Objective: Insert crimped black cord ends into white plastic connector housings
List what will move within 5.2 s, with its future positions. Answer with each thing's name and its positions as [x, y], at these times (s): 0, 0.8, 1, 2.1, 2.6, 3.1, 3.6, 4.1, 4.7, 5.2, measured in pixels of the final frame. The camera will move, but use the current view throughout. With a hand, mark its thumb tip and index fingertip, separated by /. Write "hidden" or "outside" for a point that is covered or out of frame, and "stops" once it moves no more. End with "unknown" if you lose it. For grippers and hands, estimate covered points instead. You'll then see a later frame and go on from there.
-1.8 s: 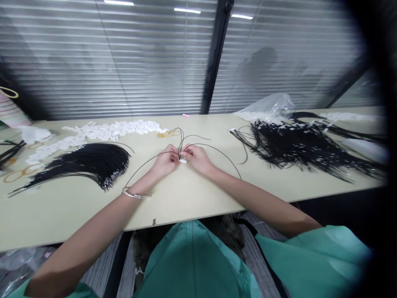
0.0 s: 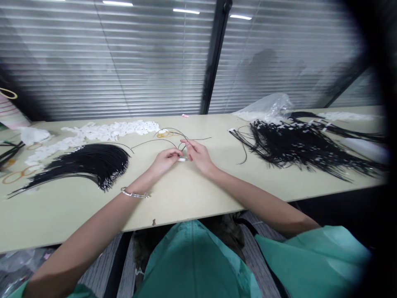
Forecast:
white connector with black cords: [181, 156] [173, 150] [171, 147] [183, 159] [185, 161] [186, 161] [183, 157] stops
left hand: [179, 157]/[183, 156] [166, 141]/[175, 149] [163, 142]/[172, 147] [180, 157]/[181, 163] [185, 159]/[186, 161] [186, 160]/[187, 162] [186, 160]/[186, 157] [183, 156]/[184, 154] [182, 159]/[180, 149] [182, 159]/[182, 148]
right hand: [188, 143]/[182, 141] [198, 145]/[200, 150] [220, 130]/[223, 136] [181, 157]/[179, 153] [182, 153]/[180, 154] [183, 153]/[180, 154] [200, 135]/[195, 130] [212, 122]/[207, 123] [184, 151]/[187, 149] [183, 153]/[186, 150]

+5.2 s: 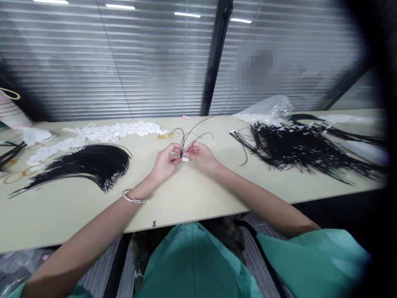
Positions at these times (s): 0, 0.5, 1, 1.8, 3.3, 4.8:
right hand: [184, 154]/[187, 152] [185, 152]/[187, 149] [185, 151]/[186, 149] [185, 154]/[186, 153] [185, 155]/[186, 154] [186, 154]/[186, 160]

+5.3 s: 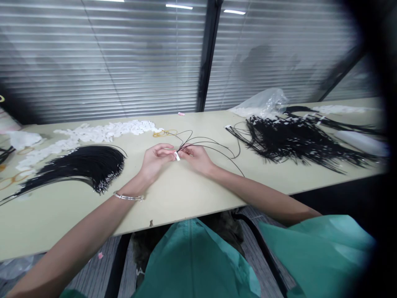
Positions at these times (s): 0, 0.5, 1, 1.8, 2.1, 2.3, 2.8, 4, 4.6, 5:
left hand: [177, 156]/[173, 148] [177, 153]/[173, 147] [176, 152]/[171, 144] [177, 154]/[174, 147] [178, 155]/[174, 148] [178, 153]/[174, 146] [179, 151]/[173, 146] [179, 150]/[169, 148] [179, 150]/[169, 147] [174, 149]/[165, 146]
right hand: [180, 152]/[180, 157] [180, 151]/[179, 152] [181, 148]/[180, 148] [182, 151]/[180, 153] [181, 152]/[180, 154] [182, 150]/[180, 152] [183, 147]/[182, 149] [185, 147]/[183, 147] [185, 147]/[184, 148] [194, 141]/[193, 140]

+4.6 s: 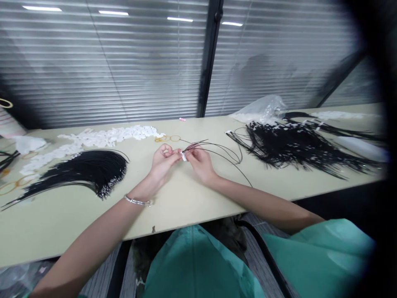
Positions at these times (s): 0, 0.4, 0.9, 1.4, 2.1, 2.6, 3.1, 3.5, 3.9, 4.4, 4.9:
white connector with black cords: [184, 155] [177, 155] [167, 149] [172, 151] [177, 154] [175, 150] [174, 149] [186, 158] [184, 156] [182, 156] [181, 151]
left hand: [182, 155]/[172, 153] [176, 154]/[167, 152] [168, 153]/[164, 150] [172, 156]/[170, 151] [177, 158]/[177, 150] [173, 150]/[175, 147] [166, 145]/[173, 146] [185, 156]/[189, 155] [184, 159]/[186, 148] [183, 160]/[187, 150] [181, 157]/[185, 146]
right hand: [187, 152]/[186, 153] [196, 147]/[195, 146] [189, 148]/[186, 152] [190, 152]/[185, 152] [193, 146]/[185, 143] [203, 141]/[198, 142] unknown

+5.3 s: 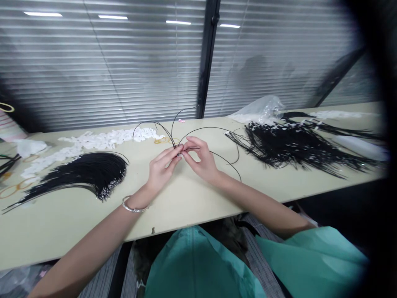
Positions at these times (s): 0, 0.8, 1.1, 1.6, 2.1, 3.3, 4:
right hand: [186, 155]/[187, 138] [186, 156]/[182, 145] [185, 156]/[184, 145] [185, 154]/[185, 144] [185, 155]/[186, 150] [184, 155]/[187, 152] [184, 157]/[184, 155]

